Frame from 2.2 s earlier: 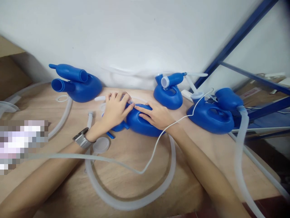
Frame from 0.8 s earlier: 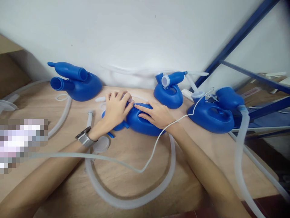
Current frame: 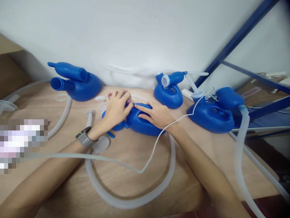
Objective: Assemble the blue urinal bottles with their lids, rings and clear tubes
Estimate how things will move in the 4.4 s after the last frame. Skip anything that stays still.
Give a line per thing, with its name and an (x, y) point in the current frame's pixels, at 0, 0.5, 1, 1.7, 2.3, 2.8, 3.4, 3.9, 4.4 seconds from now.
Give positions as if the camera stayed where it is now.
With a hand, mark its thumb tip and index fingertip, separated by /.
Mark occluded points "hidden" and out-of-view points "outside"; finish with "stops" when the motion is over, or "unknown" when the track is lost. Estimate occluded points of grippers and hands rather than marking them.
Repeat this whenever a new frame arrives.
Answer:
blue urinal bottle with white neck ring: (144, 121) (144, 121) (144, 121) (144, 121) (144, 121) (145, 121) (145, 121) (153, 113) (158, 113)
blue receiver cup with handle: (117, 125) (117, 125) (117, 125) (117, 125) (117, 125) (117, 125) (117, 125) (115, 122) (129, 121)
left hand: (131, 101)/(130, 104) (132, 101)/(129, 104) (132, 100)/(129, 104) (130, 100)/(130, 103) (131, 100)/(130, 102) (133, 102)/(131, 101) (132, 104)/(136, 96) (113, 110)/(109, 111) (127, 111)/(123, 109)
right hand: (139, 115)/(135, 105) (139, 115)/(135, 105) (139, 115)/(135, 105) (139, 115)/(135, 105) (138, 118)/(135, 105) (139, 117)/(135, 105) (139, 117)/(135, 105) (148, 105)/(148, 95) (122, 132)/(124, 102)

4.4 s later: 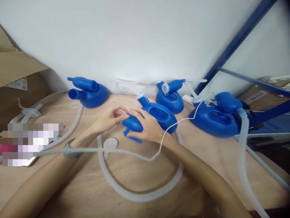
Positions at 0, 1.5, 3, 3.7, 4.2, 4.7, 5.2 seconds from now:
blue receiver cup with handle: (132, 124) (138, 127) (139, 129) stops
translucent lid with strap: (111, 145) (116, 135) (129, 125) (130, 123) (130, 124) (130, 124) (130, 121)
left hand: (131, 115)/(127, 114) (118, 139)/(121, 134) (129, 132)/(136, 116) (133, 130)/(136, 116) (135, 128)/(137, 115) (135, 129)/(135, 118) (134, 125)/(134, 118)
right hand: (126, 135)/(129, 108) (136, 128)/(135, 117) (138, 124)/(134, 122) (139, 123)/(134, 122) (139, 124)/(134, 122) (139, 127)/(134, 122) (143, 122)/(135, 120)

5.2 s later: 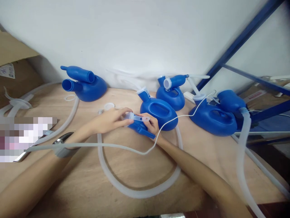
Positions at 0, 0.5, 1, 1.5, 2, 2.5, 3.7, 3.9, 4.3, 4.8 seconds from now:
blue receiver cup with handle: (139, 126) (135, 121) (141, 123) (139, 122) (141, 123) (140, 124) (140, 125) (140, 123) (142, 124) (143, 125)
translucent lid with strap: (130, 116) (122, 113) (128, 115) (128, 117) (130, 118) hidden (127, 117) (128, 116) (130, 117) (130, 119)
left hand: (134, 120)/(133, 114) (128, 110)/(127, 113) (130, 122)/(133, 109) (130, 127)/(136, 105) (132, 128)/(138, 110) unknown
right hand: (143, 117)/(135, 115) (132, 130)/(136, 110) (140, 126)/(137, 114) (143, 119)/(139, 113) (147, 122)/(141, 113) (141, 127)/(140, 116) (135, 132)/(137, 116) (137, 129)/(139, 115) (139, 129)/(140, 117) (142, 127)/(141, 117)

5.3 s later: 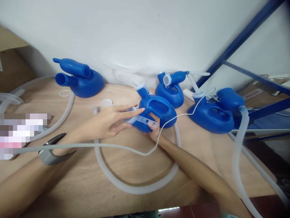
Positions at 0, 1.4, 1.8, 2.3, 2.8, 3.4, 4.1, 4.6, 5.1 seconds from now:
blue receiver cup with handle: (142, 122) (130, 114) (131, 116) (131, 116) (131, 116) (131, 117) (130, 115) (114, 101) (84, 88)
translucent lid with strap: (132, 117) (125, 107) (126, 109) (126, 109) (126, 110) (126, 110) (125, 108) (102, 94) (64, 82)
left hand: (131, 125)/(144, 110) (134, 112)/(134, 110) (135, 114)/(135, 113) (136, 116)/(136, 114) (135, 115)/(136, 114) (135, 115)/(136, 113) (134, 119)/(137, 110) (114, 97)/(111, 89) (83, 85)/(74, 79)
right hand: (146, 122)/(144, 114) (138, 120)/(136, 110) (138, 117)/(135, 114) (137, 118)/(136, 115) (137, 118)/(137, 116) (137, 118)/(136, 116) (140, 110)/(138, 114) (132, 117)/(135, 100) (102, 132)/(99, 117)

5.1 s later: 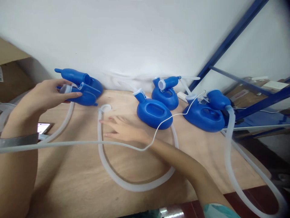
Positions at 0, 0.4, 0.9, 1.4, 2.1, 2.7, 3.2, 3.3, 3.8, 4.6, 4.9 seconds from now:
blue receiver cup with handle: (85, 96) (87, 96) (90, 94) (96, 90) (100, 91) (110, 99) (112, 101) (112, 100) (111, 101) (111, 103) (114, 105)
translucent lid with strap: (67, 91) (71, 92) (73, 89) (72, 83) (74, 85) (82, 99) (86, 102) (86, 101) (86, 100) (82, 104) (85, 108)
clear flexible tube: (141, 187) (157, 196) (185, 172) (184, 165) (185, 161) (187, 162) stops
left hand: (85, 93)/(76, 87) (85, 94)/(78, 88) (87, 90)/(83, 84) (90, 87)/(82, 79) (91, 96)/(80, 78) (110, 118)/(97, 87) (113, 110)/(107, 92) (112, 109)/(106, 94) (110, 106)/(112, 95) (112, 117)/(109, 94) (117, 120)/(112, 93)
right hand: (104, 136)/(99, 122) (105, 137)/(111, 133) (132, 111)/(119, 103) (133, 100)/(129, 96) (139, 97)/(135, 93) (148, 87)/(151, 103) (147, 87)/(149, 105) (148, 87)/(148, 104) (147, 90)/(148, 106) (150, 88)/(152, 107) (150, 86)/(153, 106)

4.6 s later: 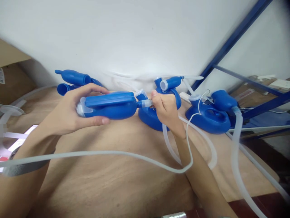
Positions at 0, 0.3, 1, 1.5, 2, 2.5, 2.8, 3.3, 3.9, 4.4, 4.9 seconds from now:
blue receiver cup with handle: (112, 106) (115, 108) (119, 112) (121, 115) (119, 116) (119, 112) (117, 112) (106, 111) (112, 109) (113, 111) hidden
translucent lid with strap: (82, 108) (84, 112) (90, 124) (94, 131) (91, 133) (90, 124) (87, 120) (69, 114) (82, 108) (85, 115) hidden
clear flexible tube: (195, 171) (195, 171) (195, 172) (196, 173) (196, 173) (198, 175) (199, 175) (197, 176) (200, 176) (202, 176) (202, 175)
left hand: (113, 120)/(109, 97) (117, 124)/(113, 96) (109, 120)/(116, 100) (111, 126)/(123, 100) (109, 125)/(123, 103) (113, 122)/(117, 100) (118, 124)/(117, 99) (114, 125)/(107, 100) (113, 115)/(115, 99) (115, 110)/(117, 103) unknown
right hand: (152, 90)/(154, 109) (153, 87)/(156, 108) (154, 87)/(159, 107) (151, 86)/(156, 107) (149, 90)/(155, 109) (151, 91)/(159, 108) (149, 92)/(153, 108) (147, 93)/(153, 112) (149, 94)/(154, 110) (148, 97)/(153, 111) (149, 98)/(153, 110)

